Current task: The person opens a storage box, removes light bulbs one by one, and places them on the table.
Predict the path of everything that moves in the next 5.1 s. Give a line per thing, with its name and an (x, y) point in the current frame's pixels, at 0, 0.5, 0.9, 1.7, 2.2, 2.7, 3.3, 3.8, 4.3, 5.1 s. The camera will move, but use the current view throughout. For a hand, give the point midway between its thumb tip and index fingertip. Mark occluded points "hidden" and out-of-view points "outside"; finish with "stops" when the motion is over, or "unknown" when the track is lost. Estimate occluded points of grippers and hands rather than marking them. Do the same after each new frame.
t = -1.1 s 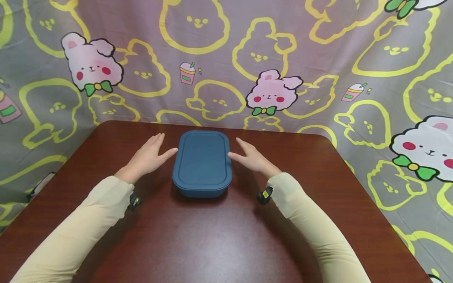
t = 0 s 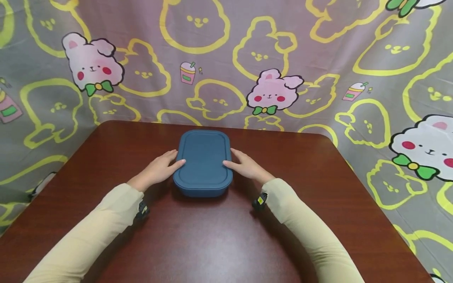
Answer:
blue box lid: (203, 159) (204, 159) (204, 156) (198, 141) (171, 134) (143, 138) (128, 152) (131, 164) (133, 169) (134, 169)
left hand: (180, 155) (181, 155) (181, 152) (170, 139) (142, 132) (114, 135) (101, 151) (103, 163) (106, 167) (107, 168)
right hand: (227, 155) (226, 154) (227, 150) (224, 138) (201, 132) (175, 143) (151, 161) (145, 173) stops

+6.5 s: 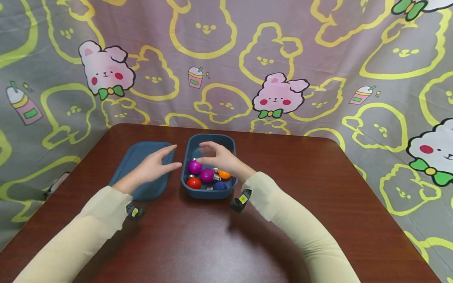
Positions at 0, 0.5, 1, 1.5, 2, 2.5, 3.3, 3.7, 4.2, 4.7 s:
purple light bulb: (207, 175) (207, 175) (206, 176) (205, 177) (209, 166) (226, 147) (256, 146) (255, 151) (256, 153) (257, 155)
left hand: (178, 154) (188, 169) (189, 172) stops
right hand: (197, 154) (200, 167) (200, 175) (200, 177) (205, 165) (223, 144) (256, 144) (255, 148) (255, 150) (256, 154)

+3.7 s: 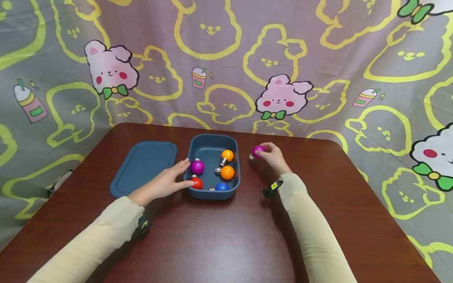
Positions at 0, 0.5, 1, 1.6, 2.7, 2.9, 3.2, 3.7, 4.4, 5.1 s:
right hand: (258, 149) (257, 152) (259, 155) (259, 154) (263, 154) (263, 154) (264, 154) (264, 153) (266, 153) (256, 135)

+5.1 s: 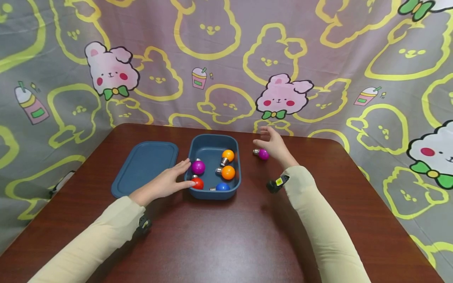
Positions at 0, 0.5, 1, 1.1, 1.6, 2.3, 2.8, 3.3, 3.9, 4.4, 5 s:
blue light bulb: (222, 187) (222, 187) (222, 187) (219, 186) (218, 186) (237, 161) (263, 156) (264, 165) stops
right hand: (256, 135) (222, 163) (213, 184) (213, 185) (214, 186) (233, 161) (261, 153) (263, 164) stops

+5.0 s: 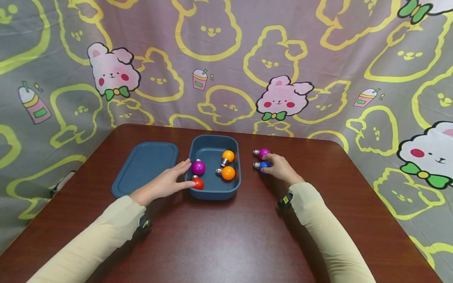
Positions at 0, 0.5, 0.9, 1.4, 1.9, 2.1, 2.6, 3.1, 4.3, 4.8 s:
orange light bulb: (228, 173) (228, 173) (228, 173) (228, 173) (228, 173) (228, 173) (228, 173) (226, 178) (234, 171) (262, 154)
right hand: (262, 165) (262, 165) (262, 165) (260, 152) (234, 156) (225, 160) (217, 166) (217, 174) (226, 170) (257, 151)

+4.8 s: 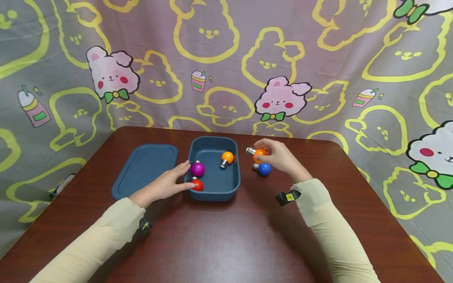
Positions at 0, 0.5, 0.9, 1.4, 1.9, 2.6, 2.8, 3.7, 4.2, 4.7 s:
orange light bulb: (260, 155) (281, 156) (285, 159) (282, 158) (279, 157) (278, 157) stops
right hand: (255, 152) (278, 152) (284, 156) (280, 155) (276, 155) (274, 155) stops

